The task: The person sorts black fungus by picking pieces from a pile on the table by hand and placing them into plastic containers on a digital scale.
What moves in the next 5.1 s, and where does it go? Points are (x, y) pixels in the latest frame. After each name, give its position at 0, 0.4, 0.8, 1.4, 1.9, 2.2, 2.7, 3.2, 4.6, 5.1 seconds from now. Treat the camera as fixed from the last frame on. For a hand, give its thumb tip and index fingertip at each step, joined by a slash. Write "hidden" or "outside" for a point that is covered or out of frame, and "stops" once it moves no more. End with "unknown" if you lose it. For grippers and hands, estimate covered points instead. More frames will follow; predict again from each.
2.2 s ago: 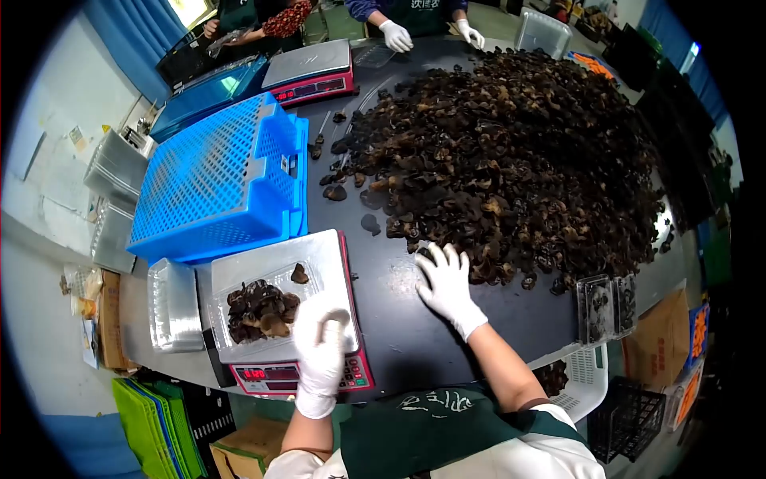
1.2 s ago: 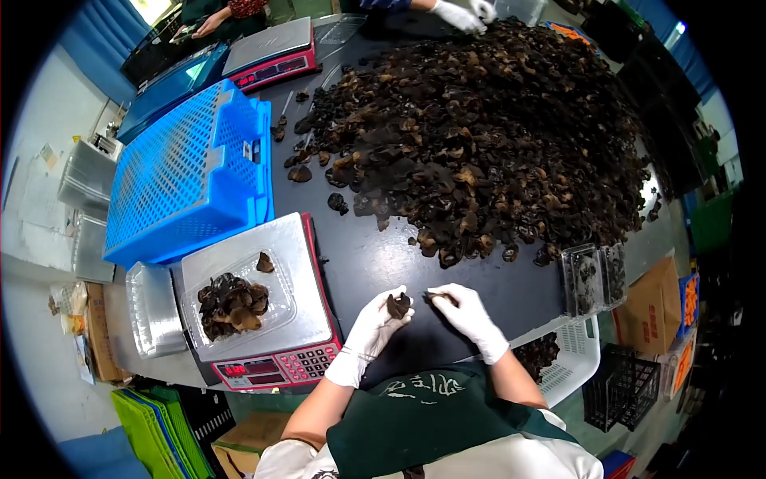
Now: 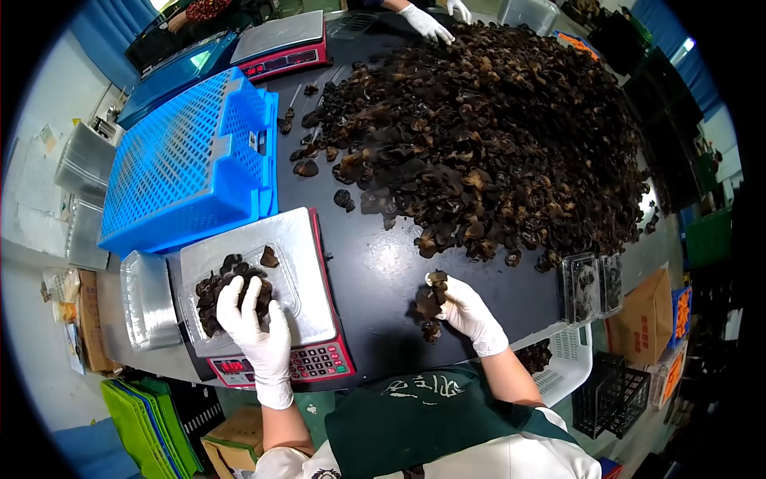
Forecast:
broad piece of black fungus: (429, 303) (412, 324) (394, 329) (242, 301) (172, 342) (167, 349) hidden hidden hidden hidden
small brown fungus scrap: (437, 281) (417, 296) (496, 318) hidden hidden hidden hidden hidden hidden hidden
curly clump of black fungus: hidden hidden hidden hidden hidden (423, 257) (443, 280) (433, 311) (208, 291) hidden
left hand: (268, 307)/(254, 280) (409, 341)/(379, 287) (403, 343)/(388, 299) (278, 300)/(261, 270) (179, 332)/(156, 315) (171, 340)/(150, 326) (260, 346)/(253, 331) (411, 328)/(414, 304) (233, 300)/(221, 275) (158, 334)/(145, 315)
right hand: (445, 286)/(427, 279) (427, 300)/(409, 296) (508, 321)/(489, 323) (434, 345)/(430, 338) (497, 353)/(501, 342) (431, 274)/(427, 251) (449, 266)/(443, 251) (458, 295)/(431, 281) (458, 305)/(434, 293) (439, 303)/(421, 296)

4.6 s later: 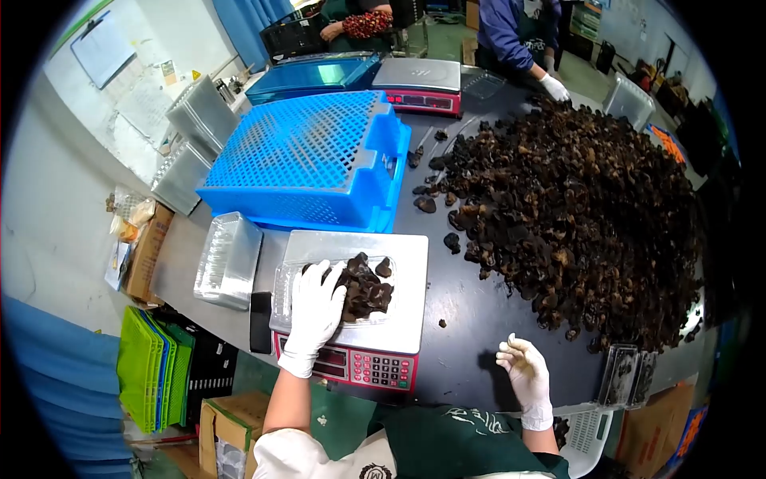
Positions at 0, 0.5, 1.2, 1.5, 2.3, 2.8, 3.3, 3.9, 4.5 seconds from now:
rounded piece of black fungus: hidden hidden hidden hidden (425, 270) (364, 273) hidden hidden hidden
left hand: (342, 290)/(339, 266) (249, 291)/(242, 270) (298, 302)/(293, 280) (319, 295)/(315, 271) (282, 293)/(277, 272) (293, 299)/(291, 284) (345, 318)/(323, 263) (351, 316)/(335, 268) (279, 296)/(255, 265)
right hand: (528, 352)/(511, 339) (515, 346)/(500, 338) (463, 277)/(459, 268) (471, 259)/(465, 242) (430, 272)/(424, 253) (371, 294)/(369, 263) (343, 303)/(347, 249) (340, 303)/(334, 269) (422, 284)/(420, 268)

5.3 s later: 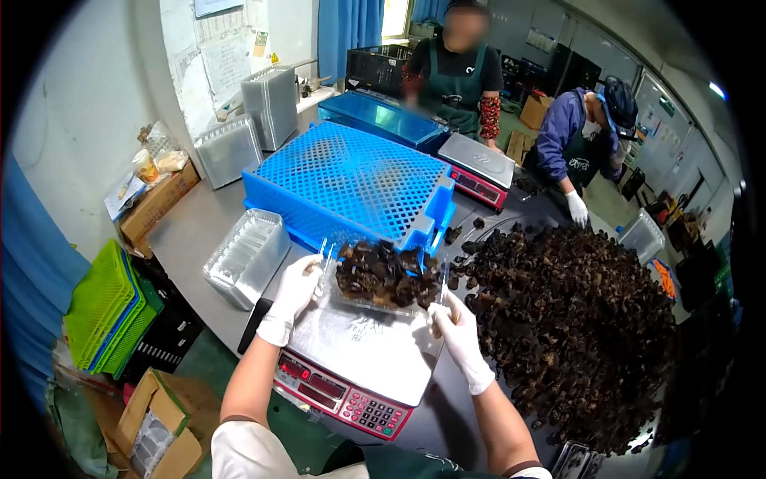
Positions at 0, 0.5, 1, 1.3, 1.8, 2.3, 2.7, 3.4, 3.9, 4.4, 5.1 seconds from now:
clear plastic container of black fungus: (384, 275) (377, 214) (446, 135) stops
empty clear plastic container: hidden hidden hidden hidden (251, 251) (245, 247) (341, 282) (375, 329) stops
left hand: (319, 270)/(323, 259) (320, 217)/(319, 209) (318, 193)/(311, 184) (272, 245)/(259, 234) (250, 253)/(248, 259) (235, 240)/(238, 247) (316, 324)/(332, 316) (446, 446)/(458, 414) (485, 428)/(493, 426) (503, 375)/(504, 367) (497, 403)/(507, 382)
right hand: (435, 309)/(441, 286) (440, 278)/(434, 271) (491, 326)/(482, 320) (508, 369)/(501, 362) (501, 409)/(496, 401) (492, 413)/(485, 406) (485, 419)/(480, 413) (530, 454)/(544, 445) stops

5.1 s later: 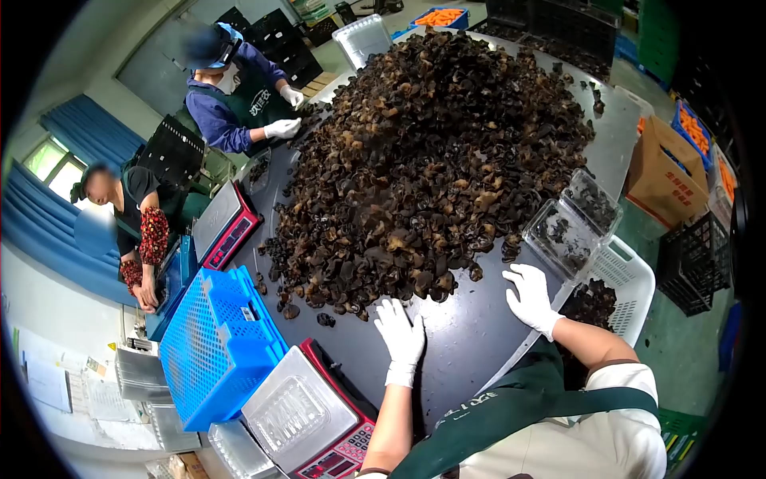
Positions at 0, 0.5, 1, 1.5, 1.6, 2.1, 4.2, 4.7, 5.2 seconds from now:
left hand: (421, 317)/(401, 300) (433, 341)/(409, 321) (457, 326)/(441, 305) (498, 325)/(492, 298) (516, 354)/(520, 328) (516, 364)/(509, 329) (438, 396)/(419, 376) (446, 406)/(427, 386) (524, 429)/(527, 412)
right hand: (510, 292)/(507, 274) (510, 293)/(508, 275) (510, 293)/(508, 275) (511, 293)/(508, 275) (511, 291)/(507, 275) (520, 284)/(508, 277) (519, 289)/(511, 276) (522, 316)/(532, 280) (522, 313)/(529, 277)

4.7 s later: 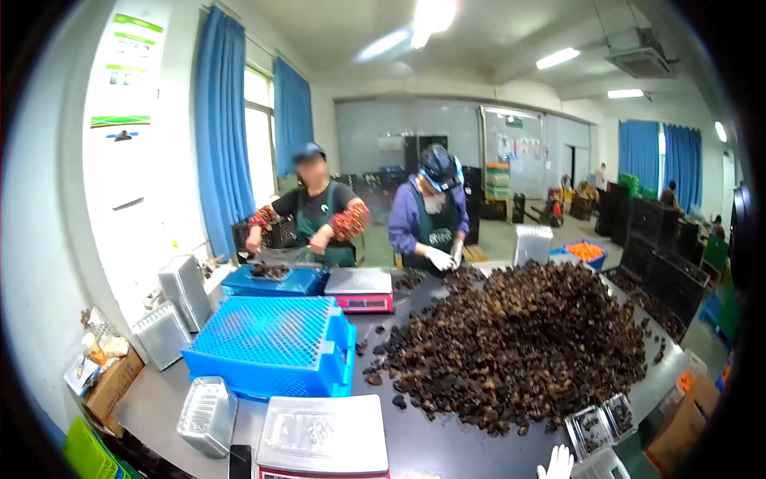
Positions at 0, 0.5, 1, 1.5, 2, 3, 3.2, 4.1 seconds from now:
white plastic basket with fungus scraps: (597, 467) (597, 467) (597, 467) (597, 467) (597, 467) outside stops

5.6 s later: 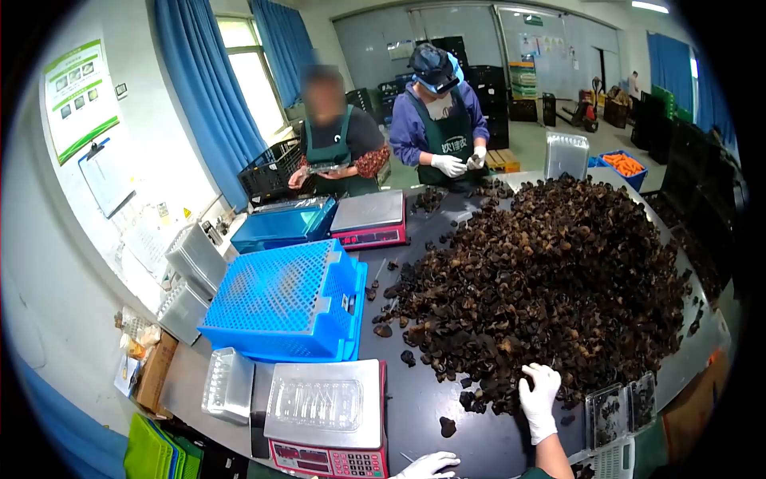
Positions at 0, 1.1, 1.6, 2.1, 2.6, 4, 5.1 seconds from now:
empty clear plastic container: (227, 382) (217, 377) (311, 402) (315, 402) (318, 408) stops
left hand: (447, 469)/(453, 457) (204, 380)/(206, 380) (295, 432)/(298, 426) (323, 431)/(324, 426) (324, 430)/(324, 428) (231, 381)/(226, 364) (440, 457)/(445, 445)
right hand: (520, 385)/(525, 372) (517, 397)/(529, 375) (524, 389)/(534, 370) (521, 386)/(533, 365) (524, 384)/(533, 365) (515, 388)/(527, 368) (517, 424)/(518, 413)

